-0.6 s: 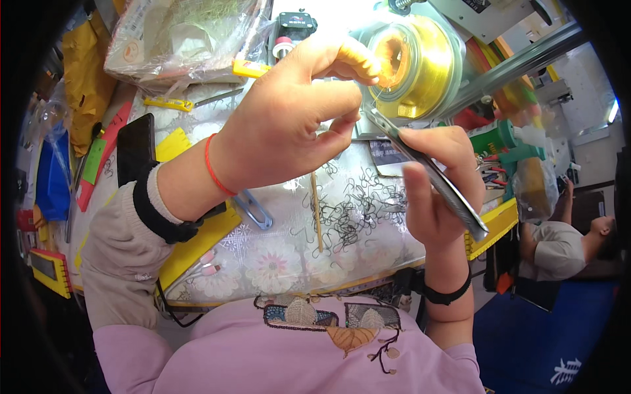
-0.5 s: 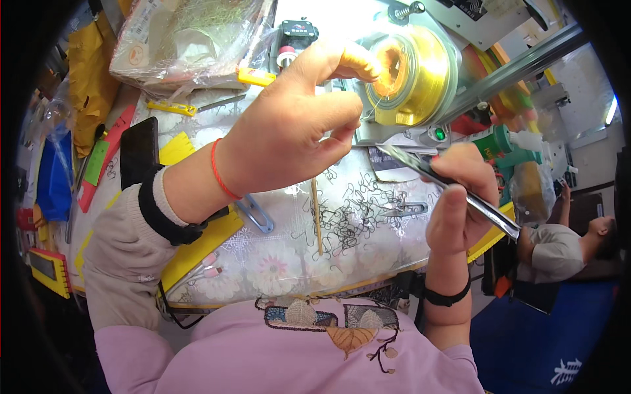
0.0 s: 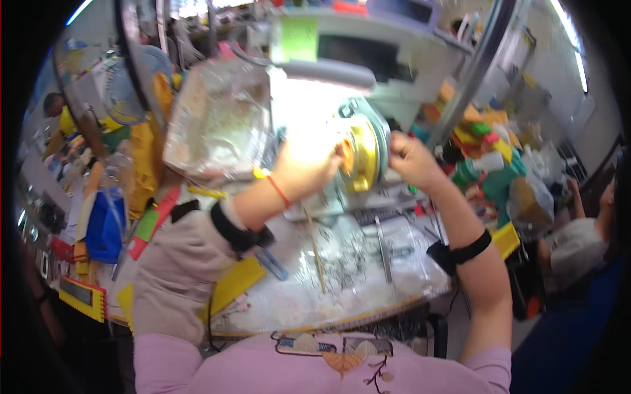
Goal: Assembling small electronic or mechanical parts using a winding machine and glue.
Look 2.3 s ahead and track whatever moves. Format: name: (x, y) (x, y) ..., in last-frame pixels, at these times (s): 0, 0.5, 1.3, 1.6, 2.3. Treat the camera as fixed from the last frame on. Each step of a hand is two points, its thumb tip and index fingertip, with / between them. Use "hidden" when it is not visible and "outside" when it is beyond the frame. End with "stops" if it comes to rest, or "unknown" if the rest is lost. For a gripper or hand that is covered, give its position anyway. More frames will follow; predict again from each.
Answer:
left hand: (336, 160)/(337, 152) (365, 164)/(360, 152) (378, 214)/(379, 211) (376, 208)/(376, 208) (379, 189)/(376, 190)
right hand: (383, 164)/(376, 151) (405, 156)/(406, 150) unknown

